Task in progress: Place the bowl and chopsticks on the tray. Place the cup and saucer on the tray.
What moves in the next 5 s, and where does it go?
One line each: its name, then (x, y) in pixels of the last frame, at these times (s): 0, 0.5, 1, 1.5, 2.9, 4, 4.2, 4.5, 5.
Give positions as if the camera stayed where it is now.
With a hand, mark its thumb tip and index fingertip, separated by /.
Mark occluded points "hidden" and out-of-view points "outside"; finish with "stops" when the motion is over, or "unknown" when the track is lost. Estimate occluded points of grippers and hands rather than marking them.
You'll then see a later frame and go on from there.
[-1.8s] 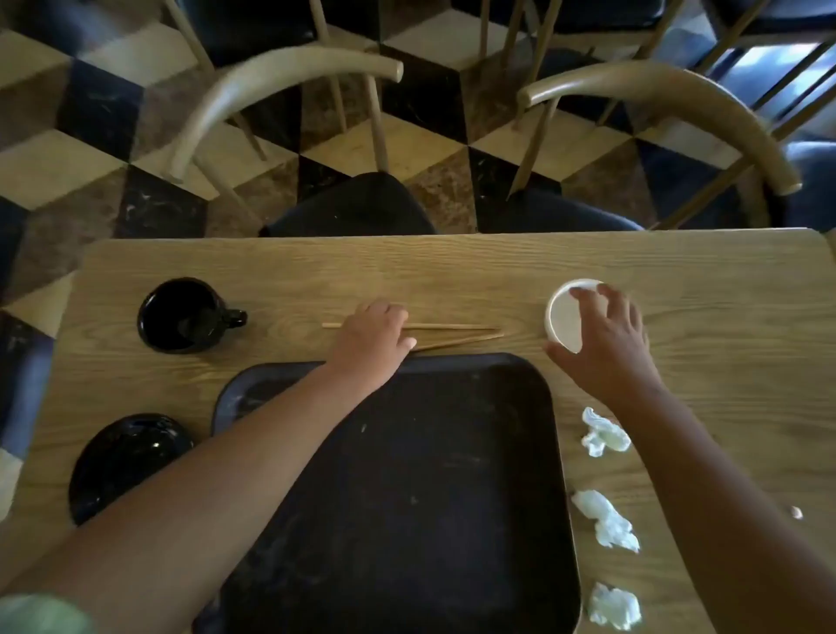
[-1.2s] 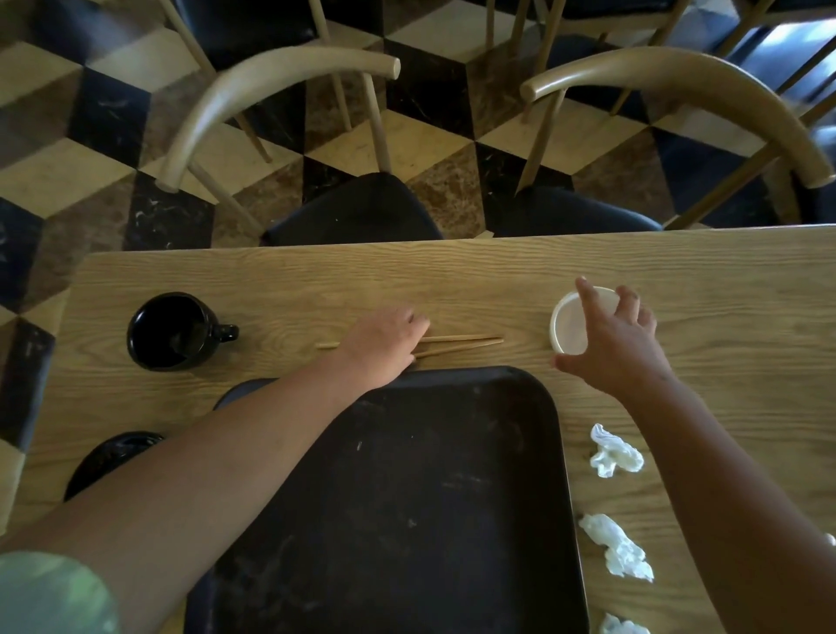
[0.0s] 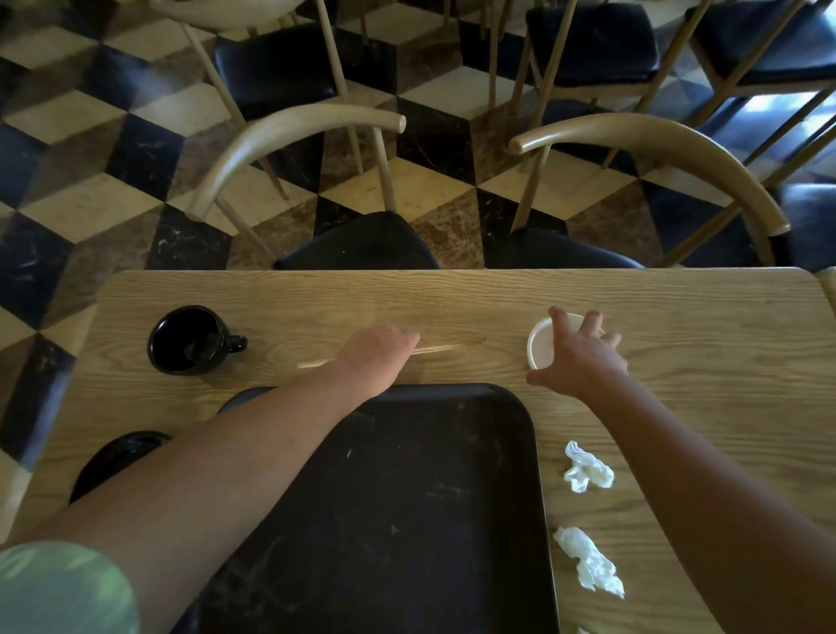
pair of wooden chopsticks: (389, 354) (377, 398) (364, 427) (361, 432) (358, 404) stops
white bowl: (562, 346) (542, 377) (493, 442) (487, 455) (482, 436) (492, 434) stops
left hand: (392, 361)/(404, 354) (359, 401)/(378, 402) (363, 436)/(383, 414) (352, 450)/(370, 420) (338, 437)/(364, 404) (263, 604)/(256, 566) (200, 632)/(198, 595) (98, 580)/(99, 560) (61, 506)/(67, 492)
right hand: (526, 382)/(549, 308) (507, 422)/(530, 332) (460, 487)/(480, 391) (457, 501)/(473, 404) (450, 476)/(475, 386) (426, 611)/(438, 560) (400, 608)/(410, 572) (336, 531)/(347, 504) (263, 374)/(269, 352)

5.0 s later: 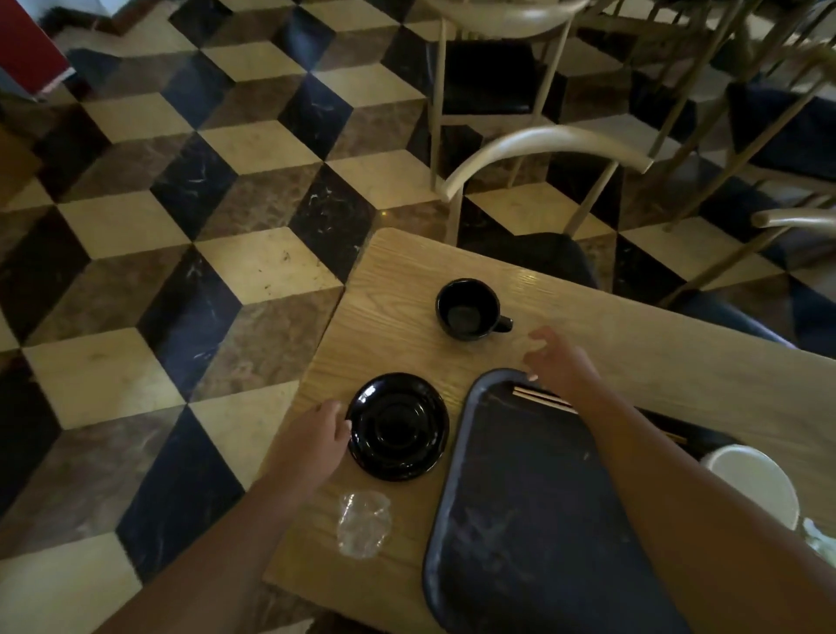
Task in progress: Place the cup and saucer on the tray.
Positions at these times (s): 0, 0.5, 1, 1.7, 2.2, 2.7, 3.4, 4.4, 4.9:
black cup: (468, 309) (468, 308) (467, 308) (563, 367) (615, 422) (587, 434) (533, 441) stops
black saucer: (397, 426) (396, 429) (396, 425) (461, 439) (512, 462) (517, 451) stops
left hand: (347, 416)/(339, 405) (361, 432)/(353, 420) (360, 427)/(361, 422) (421, 445)/(423, 447) (475, 471)/(475, 471) (482, 463)/(481, 468) (487, 476)/(487, 470) (484, 470)/(479, 458) (482, 471)/(473, 455)
right hand: (526, 359)/(527, 340) (504, 328)/(498, 332) (503, 328)/(497, 336) (600, 398)/(593, 415) (649, 451)/(645, 468) (622, 462)/(615, 475) (572, 459)/(568, 471) (568, 461)/(569, 476) (568, 458)/(564, 465)

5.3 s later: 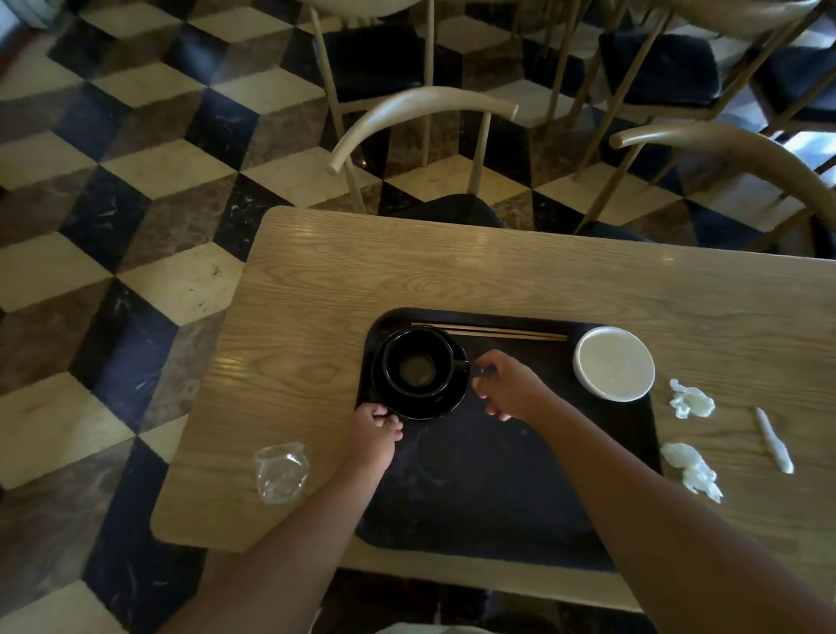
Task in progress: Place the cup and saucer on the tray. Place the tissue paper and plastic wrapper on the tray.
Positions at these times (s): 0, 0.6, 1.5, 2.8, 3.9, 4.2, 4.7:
clear plastic wrapper: (281, 472) (281, 472) (284, 472) (328, 435) (382, 458) stops
crumpled white tissue: (691, 400) (691, 400) (691, 400) (691, 400) (668, 394) (653, 412) (635, 439)
crumpled white tissue: (692, 471) (692, 471) (692, 471) (676, 453) hidden hidden (614, 463)
crumpled white tissue: hidden (724, 567) (684, 546) (681, 478) (665, 420) (647, 443) (606, 498)
left hand: (389, 421)/(385, 415) (417, 500)/(405, 476) (305, 498)/(268, 453) (357, 446)/(314, 415) (405, 473)/(370, 427) (407, 478)/(372, 430) (406, 482)/(371, 427)
right hand: (475, 385)/(473, 366) (564, 512)/(558, 504) (664, 566)/(679, 514) (681, 491)/(680, 469) (670, 427)/(663, 411) (646, 448)/(647, 429) (608, 511)/(601, 496)

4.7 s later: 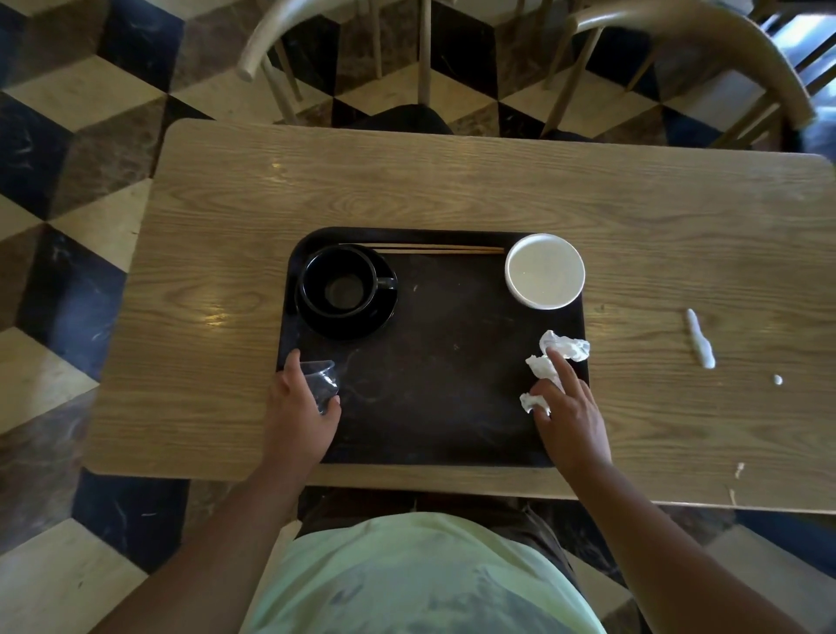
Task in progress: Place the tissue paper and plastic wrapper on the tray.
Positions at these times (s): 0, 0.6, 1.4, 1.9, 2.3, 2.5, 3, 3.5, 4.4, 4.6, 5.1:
crumpled white tissue: (543, 370) (536, 391) (536, 394) (532, 393) (584, 382) (630, 376) (725, 288) (685, 367) (697, 426) (722, 498) (742, 329)
crumpled white tissue: (534, 403) (526, 439) stops
left hand: (338, 402)/(297, 352) (338, 418)/(303, 358) (392, 393)/(364, 354) (495, 402)/(476, 357) (519, 376)/(505, 338) (513, 362)/(493, 325) (515, 367)/(502, 328) stops
right hand: (535, 414)/(529, 401) (520, 449)/(515, 435) (563, 405)/(560, 401) (528, 401)/(533, 381) (579, 388)/(576, 370) (620, 388)/(621, 369) (719, 292)/(722, 281) (691, 374)/(679, 369) (707, 425)/(696, 430) (731, 506)/(728, 507) (747, 340)/(735, 331)

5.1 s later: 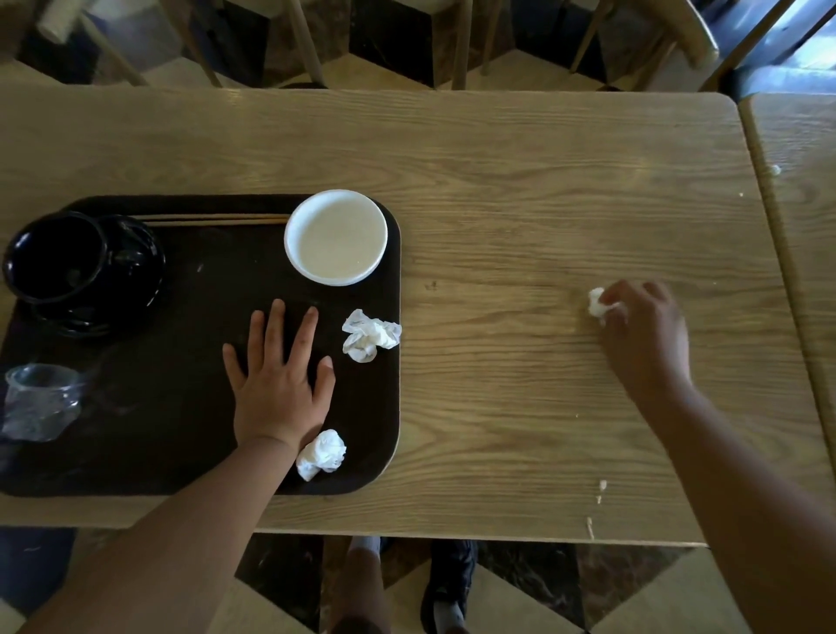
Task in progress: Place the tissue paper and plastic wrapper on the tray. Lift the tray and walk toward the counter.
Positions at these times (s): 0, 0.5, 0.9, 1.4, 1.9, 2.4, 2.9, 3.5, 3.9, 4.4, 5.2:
crumpled white tissue: (602, 303) (618, 418) (638, 355) (621, 463) (559, 388) (530, 492) (391, 421) (333, 382) (336, 379) (347, 392) (347, 392)
left hand: (323, 361)/(308, 314) (322, 361)/(307, 314) (323, 361)/(308, 314) (321, 362)/(307, 315) (323, 362)/(307, 314) (323, 360)/(308, 314) (274, 418)/(274, 356) (226, 431)/(210, 357) (229, 430)/(208, 355) (155, 383)/(168, 370) (26, 319)/(33, 325)
right hand: (616, 318)/(603, 309) (630, 427)/(618, 424) (661, 370)/(645, 363) (636, 473)/(621, 466) (582, 394)/(568, 392) (547, 494)/(526, 485) (402, 424)/(389, 400) (352, 394)/(335, 379) (357, 401)/(337, 386) (379, 394)/(363, 376) (414, 324)/(418, 340)

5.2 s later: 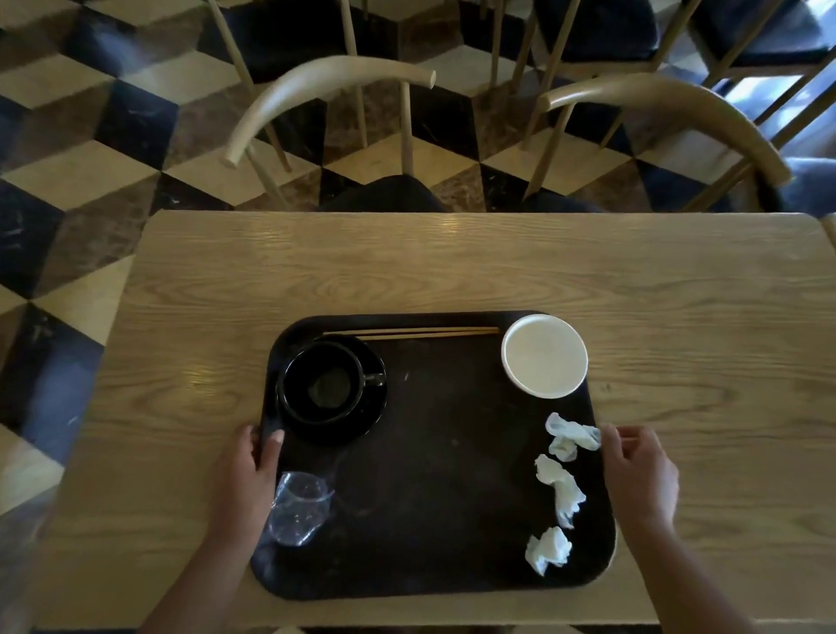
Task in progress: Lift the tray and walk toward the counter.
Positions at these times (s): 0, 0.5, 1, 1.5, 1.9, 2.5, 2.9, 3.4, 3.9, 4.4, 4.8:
pair of wooden chopsticks: (410, 333) (411, 333) (420, 309) (348, 335) (33, 621) outside hidden hidden hidden hidden hidden
white bowl: (545, 356) (545, 356) (604, 334) (561, 312) (227, 501) outside hidden hidden hidden hidden hidden
black cup: (323, 383) (322, 382) (294, 374) (173, 486) outside hidden hidden hidden hidden hidden hidden
black saucer: (333, 393) (332, 392) (314, 384) (219, 493) outside outside hidden hidden hidden hidden hidden
clear plastic wrapper: (299, 509) (301, 511) (274, 553) outside outside outside outside outside outside hidden hidden
crumpled white tissue: (571, 435) (556, 435) (617, 439) (612, 431) (380, 558) outside outside outside outside hidden hidden
crumpled white tissue: (560, 489) (560, 492) (625, 519) (648, 528) (456, 628) outside outside outside outside hidden hidden
crumpled white tissue: (549, 550) (550, 553) (618, 607) outside outside outside outside outside outside outside outside
dark serving tray: (432, 450) (430, 449) (447, 473) (421, 534) outside outside outside outside outside outside hidden
left hand: (278, 430)/(272, 432) (274, 428)/(261, 443) (242, 430)/(228, 455) (130, 569)/(129, 610) outside unknown
right hand: (609, 426)/(612, 439) (580, 432)/(597, 460) (650, 433)/(670, 473) (645, 405)/(689, 451) (409, 461)/(454, 492) outside outside outside outside outside outside

